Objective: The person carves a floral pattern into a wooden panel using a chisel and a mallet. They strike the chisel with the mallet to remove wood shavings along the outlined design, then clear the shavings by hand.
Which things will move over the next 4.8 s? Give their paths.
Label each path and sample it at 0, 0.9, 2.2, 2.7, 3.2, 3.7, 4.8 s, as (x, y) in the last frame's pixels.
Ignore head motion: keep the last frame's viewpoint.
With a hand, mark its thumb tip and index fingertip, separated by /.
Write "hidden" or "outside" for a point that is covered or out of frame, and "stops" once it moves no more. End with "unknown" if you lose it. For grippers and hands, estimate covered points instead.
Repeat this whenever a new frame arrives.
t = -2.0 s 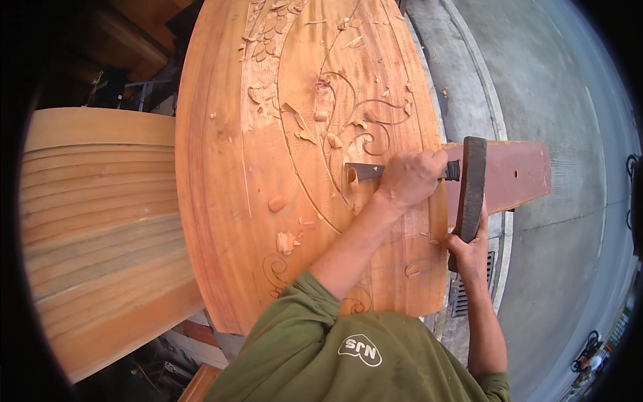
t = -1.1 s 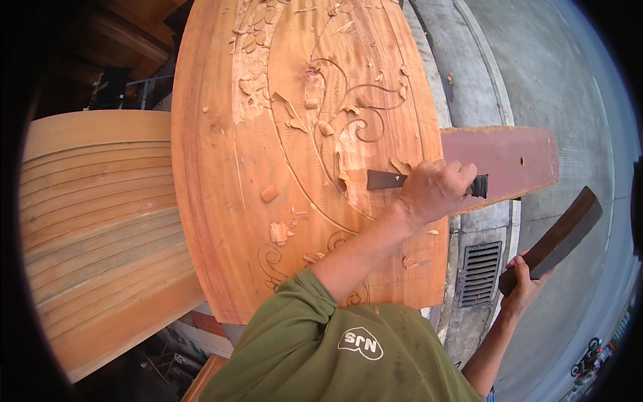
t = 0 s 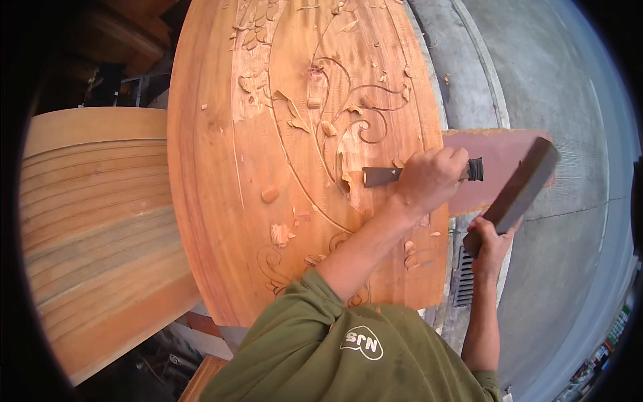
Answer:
wide flat chisel with black handle: (423, 173) (412, 173) (409, 173) (390, 232) (230, 210) (233, 201) (238, 175)
dark wooden block mallet: (513, 197) (486, 193) (498, 210) (471, 224) (347, 280) (356, 278) (356, 277)
left hand: (453, 169)/(452, 167) (452, 171)/(443, 166) (440, 170)/(438, 167) (430, 231)/(429, 221) (261, 177)/(237, 169) (262, 164)/(237, 149) (251, 153)/(232, 140)
right hand: (494, 217)/(516, 197) (466, 235)/(498, 197) (473, 226)/(496, 206) (440, 259)/(472, 220) (379, 302)/(374, 270) (376, 300)/(397, 266) (387, 323)/(428, 310)

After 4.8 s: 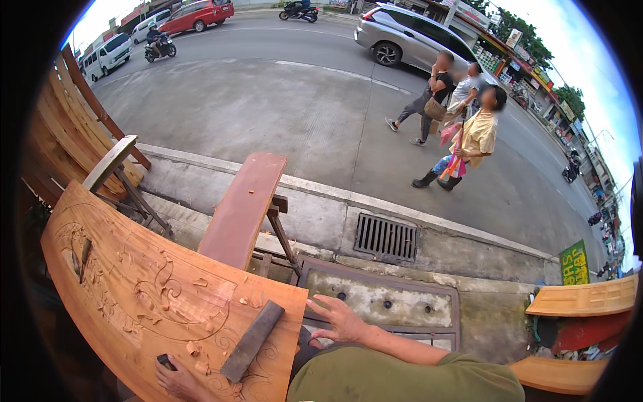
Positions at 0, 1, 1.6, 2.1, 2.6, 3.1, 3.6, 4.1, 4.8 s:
wide flat chisel with black handle: (176, 374) (179, 391) stops
right hand: (314, 336)/(309, 301) (397, 330)/(396, 319) (371, 307)/(368, 292) (287, 330)/(269, 304) (276, 338)/(248, 318) (277, 335)/(249, 316) stops

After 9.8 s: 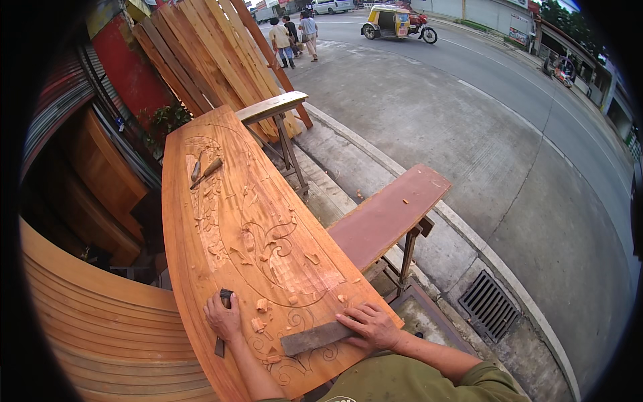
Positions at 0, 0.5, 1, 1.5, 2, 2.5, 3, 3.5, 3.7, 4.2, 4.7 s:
wide flat chisel with black handle: (223, 323) (223, 323) (223, 323) (223, 323) (222, 321) (224, 323) (220, 325) (324, 290) (336, 269) (335, 264) (327, 262)
dark wooden block mallet: (321, 336) (321, 336) (321, 336) (321, 336) (321, 336) (321, 336) (337, 320) (393, 257) (404, 252) (376, 246) (363, 247)
left hand: (232, 296)/(218, 294) (232, 296)/(218, 294) (232, 297)/(218, 294) (232, 296)/(218, 293) (232, 295)/(219, 291) (234, 296)/(219, 292) (228, 299)/(212, 298) (352, 277)/(336, 265) (361, 259)/(351, 254) (355, 251)/(346, 251) (349, 248)/(340, 249)
right hand: (349, 341)/(339, 316) (349, 341)/(339, 316) (349, 340)/(339, 316) (348, 340)/(339, 315) (348, 339)/(340, 314) (350, 341)/(341, 314) (369, 335)/(372, 309) (396, 296)/(401, 286) (407, 287)/(412, 279) (391, 273)/(400, 241) (380, 274)/(387, 255)

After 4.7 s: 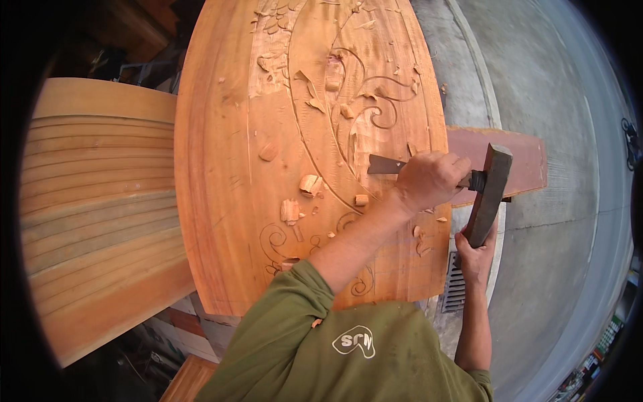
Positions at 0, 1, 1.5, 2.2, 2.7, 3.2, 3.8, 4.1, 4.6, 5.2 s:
wide flat chisel with black handle: (426, 173) (419, 166) (416, 164) (412, 164) (410, 162) (408, 155) (416, 162) (409, 151) (405, 145) (433, 170)
dark wooden block mallet: (485, 201) (479, 194) (505, 195) (507, 198) (478, 187) (490, 176) (522, 197) (485, 161) (473, 149) (541, 220)
left hand: (463, 180)/(456, 175) (458, 173)/(448, 167) (453, 167)/(446, 162) (447, 168)/(442, 159) (445, 164)/(440, 157) (447, 156)/(439, 147) (452, 156)/(448, 148) (443, 143)/(438, 133) (437, 137)/(433, 127) (469, 179)/(463, 171)
right hand: (465, 231)/(483, 215) (456, 226)/(481, 196) (472, 214)/(487, 199) (473, 209)/(489, 195) (459, 219)/(481, 187) (462, 207)/(485, 177) (489, 217)/(504, 201) (470, 195)/(490, 155) (466, 190)/(480, 148) (514, 233)/(514, 229)

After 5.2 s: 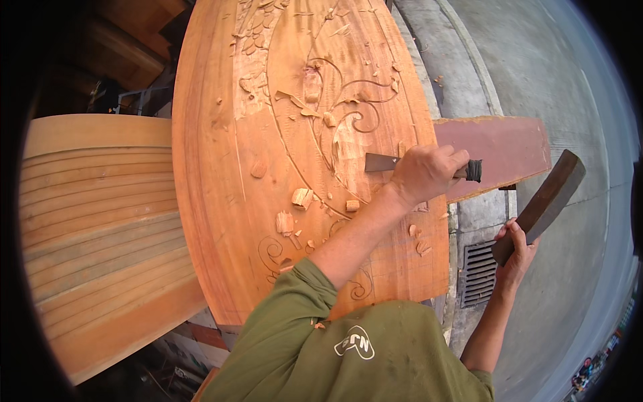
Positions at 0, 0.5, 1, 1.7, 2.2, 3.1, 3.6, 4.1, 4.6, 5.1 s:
wide flat chisel with black handle: (423, 167) (420, 156) (419, 154) (415, 151) (407, 150) (407, 149) (401, 150) stops
dark wooden block mallet: (542, 207) (530, 180) (520, 176) (520, 173) (474, 171) (513, 172) (473, 171) (509, 172) (463, 173) (502, 169)
left hand: (462, 171)/(454, 164) (459, 158)/(453, 148) (455, 157)/(451, 147) (450, 154)/(446, 140) (444, 152)/(441, 137) (442, 147)/(440, 136) (437, 147)/(434, 137) (434, 149)/(433, 136) (432, 145)/(429, 135) (429, 145)/(426, 138)
right hand: (517, 222)/(518, 218) (500, 195)/(510, 187) (490, 197)/(501, 187) (483, 193)/(500, 175) (460, 203)/(482, 167) (478, 189)/(500, 168) (457, 202)/(481, 167) (469, 192)/(485, 174) (450, 210)/(469, 173) (465, 194)/(487, 168)

